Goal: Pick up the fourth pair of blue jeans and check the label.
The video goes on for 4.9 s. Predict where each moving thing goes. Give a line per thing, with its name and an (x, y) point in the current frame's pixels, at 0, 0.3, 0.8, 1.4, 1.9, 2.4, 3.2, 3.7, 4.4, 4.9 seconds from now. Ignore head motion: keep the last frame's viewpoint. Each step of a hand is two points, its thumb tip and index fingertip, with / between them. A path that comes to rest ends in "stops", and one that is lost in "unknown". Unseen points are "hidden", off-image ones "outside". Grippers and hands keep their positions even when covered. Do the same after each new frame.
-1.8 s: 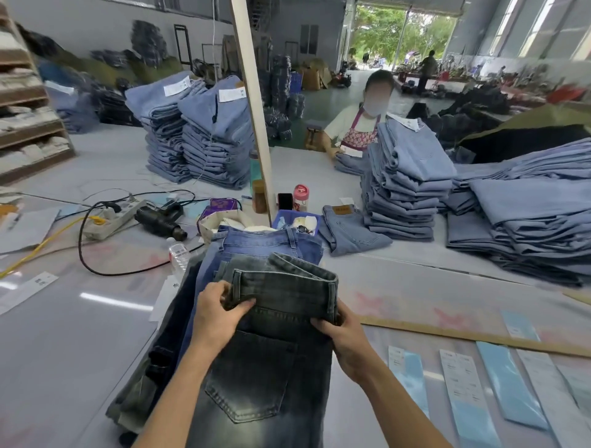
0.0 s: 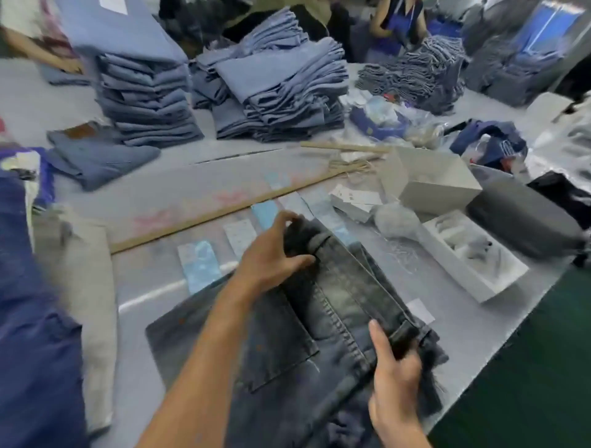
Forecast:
faded gray-blue jeans: (295, 337) (326, 337) (327, 335) (356, 348) (338, 364) (340, 355) (356, 368) (358, 370) (346, 369) (356, 365)
left hand: (314, 259)/(298, 218) (298, 317)/(284, 303) (249, 334)/(245, 336) (342, 353)/(327, 323) (379, 305)/(362, 285) (433, 374)/(402, 348) (378, 338)/(383, 337) (360, 342)/(361, 343) (437, 339)/(416, 315) (370, 340)/(370, 343)
right hand: (373, 319)/(381, 315) (382, 327)/(400, 325) (377, 305)/(385, 293) (383, 313)/(382, 272) (406, 345)/(402, 315) (441, 371)/(436, 362) (434, 380)/(429, 365) (427, 356)/(423, 346) (445, 361)/(440, 349) (433, 367)/(422, 341)

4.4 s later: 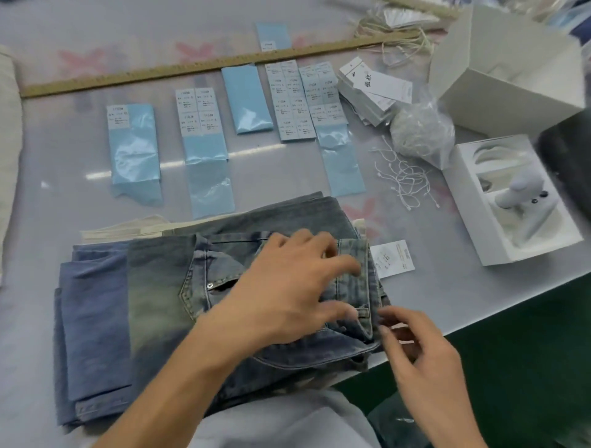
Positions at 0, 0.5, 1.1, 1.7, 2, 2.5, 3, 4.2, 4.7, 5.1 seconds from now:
faded gray-blue jeans: (231, 309) (251, 308) (240, 313) (235, 309) (238, 309) (238, 305) (239, 307) (236, 298) (237, 296) (252, 309)
left hand: (362, 314)/(357, 269) (288, 281)/(276, 288) (317, 258)/(308, 265) (312, 257)/(321, 241) (318, 265)/(323, 246) (345, 282)/(347, 246) (338, 281)/(353, 246) (350, 280)/(358, 257) (257, 338)/(259, 314) (355, 244)/(350, 225)
right hand: (379, 331)/(374, 319) (357, 334)/(359, 300) (330, 331)/(301, 302) (328, 281)/(331, 267) (329, 289)/(336, 284) (351, 290)/(345, 281) (341, 293)/(345, 285) (348, 286)/(348, 286) (309, 310)/(314, 309) (311, 387)/(336, 263)

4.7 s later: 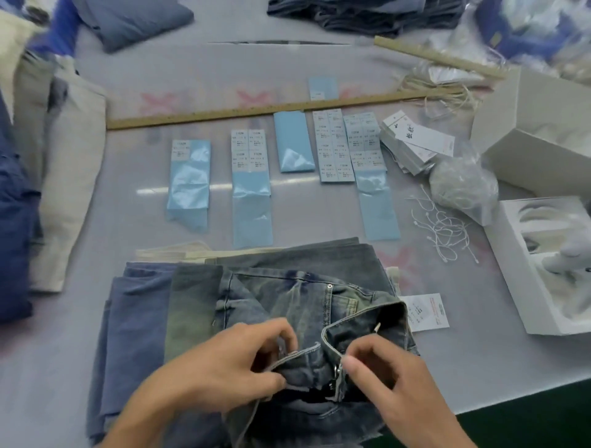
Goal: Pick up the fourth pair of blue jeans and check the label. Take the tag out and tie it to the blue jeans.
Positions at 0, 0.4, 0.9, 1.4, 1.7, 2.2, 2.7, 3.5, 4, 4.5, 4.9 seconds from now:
faded gray-blue jeans: (272, 337) (284, 352) (278, 350) (280, 353) (282, 360) (278, 339) (266, 336) (276, 295) (255, 276) (268, 260) hidden
left hand: (287, 384)/(291, 358) (392, 298)/(388, 278) (395, 292)/(384, 285) (395, 248)/(380, 252) (300, 185)/(305, 200) (188, 314)/(173, 317) (171, 322)/(151, 323) (252, 282)/(245, 262) unknown
right hand: (344, 366)/(347, 362) outside/(373, 317) (376, 352)/(378, 328) (397, 379)/(381, 387) (347, 373)/(382, 299) (376, 320)/(401, 289) (351, 298)/(363, 266) (314, 292)/(318, 280) (413, 184)/(419, 189) (329, 222)/(333, 247) (311, 159)/(310, 147)

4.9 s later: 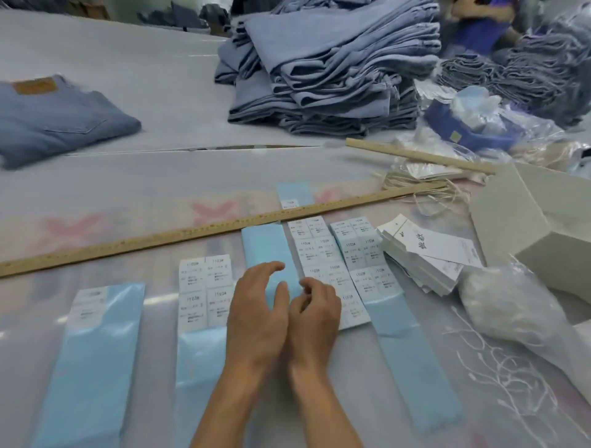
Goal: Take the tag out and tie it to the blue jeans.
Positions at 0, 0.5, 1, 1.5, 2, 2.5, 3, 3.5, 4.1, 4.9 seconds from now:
blue strip of size stickers: (269, 252) (272, 262) (278, 273) (275, 276) (275, 277) (274, 278) (276, 278) (272, 267) (270, 264) (267, 269)
left hand: (282, 285)/(286, 266) (273, 280)/(276, 262) (270, 271)/(280, 263) (263, 366)/(296, 315) (287, 298)/(283, 300) (241, 256)/(249, 261) (258, 267)/(256, 262) (258, 268)/(257, 262) (260, 268)/(253, 266) (258, 263)/(254, 257)
right hand: (303, 293)/(299, 276) (285, 278)/(294, 256) (330, 220)/(304, 231) (286, 306)/(276, 295) (326, 273)/(324, 274) (282, 276)/(280, 270) (291, 264)/(289, 267) (275, 278)/(276, 259) (271, 275)/(272, 265) (276, 276)/(278, 264)

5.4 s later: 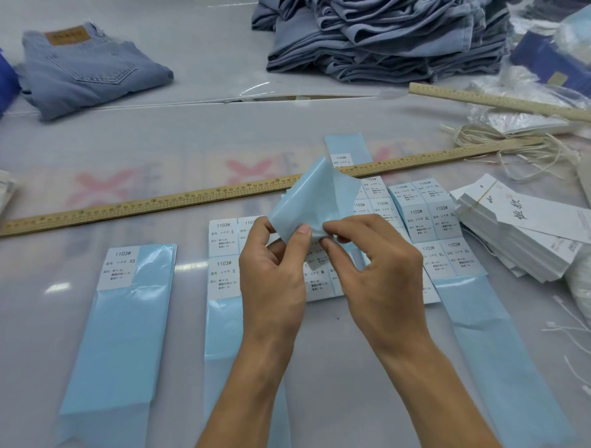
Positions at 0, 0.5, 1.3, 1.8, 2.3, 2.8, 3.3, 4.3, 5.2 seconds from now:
scrap of blue backing paper: hidden hidden hidden hidden hidden hidden hidden (296, 334) (247, 295)
left hand: (306, 225)/(305, 216) (306, 229)/(304, 222) (282, 214)/(258, 202) (251, 236)/(206, 220) (316, 244)/(310, 259) (305, 246)/(307, 258) (313, 249)/(309, 260) (301, 245)/(298, 249) (267, 246)/(249, 218)
right hand: (328, 240)/(329, 225) (322, 246)/(332, 239) (323, 247)/(321, 239) (323, 248)/(320, 248) (317, 255)/(314, 256) (317, 250)/(315, 250) (319, 255)/(315, 252) (320, 249)/(318, 244) (344, 238)/(341, 223)

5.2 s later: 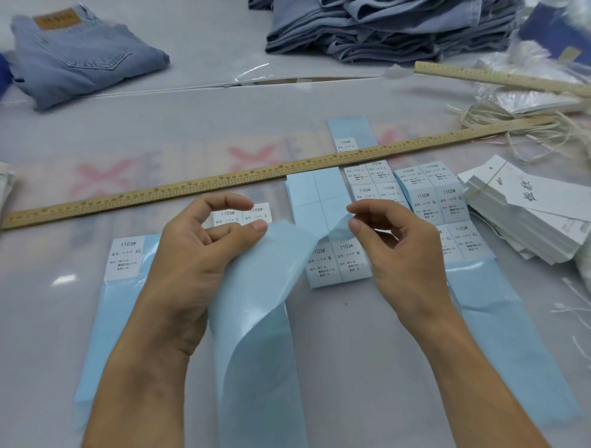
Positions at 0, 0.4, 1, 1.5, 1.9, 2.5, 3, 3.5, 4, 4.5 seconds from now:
scrap of blue backing paper: (257, 282) (253, 274) (226, 255) (299, 221) (226, 252) (243, 265) (265, 260) (284, 256) (266, 252) (269, 249)
left hand: (276, 232)/(257, 204) (251, 216)/(242, 194) (215, 203)/(205, 191) (273, 213)/(266, 202) (225, 211)/(208, 201) (224, 211)/(231, 239) (291, 208)/(285, 222) (314, 242)/(314, 246) (295, 232)/(303, 237) (297, 229)/(303, 232)
right hand: (352, 223)/(349, 208) (361, 218)/(362, 201) (377, 211)/(380, 196) (370, 217)/(366, 203) (363, 219)/(360, 206) (354, 222)/(346, 211) (354, 220)/(348, 209) (341, 227)/(339, 212) (316, 248)/(308, 234) (323, 238)/(333, 213)

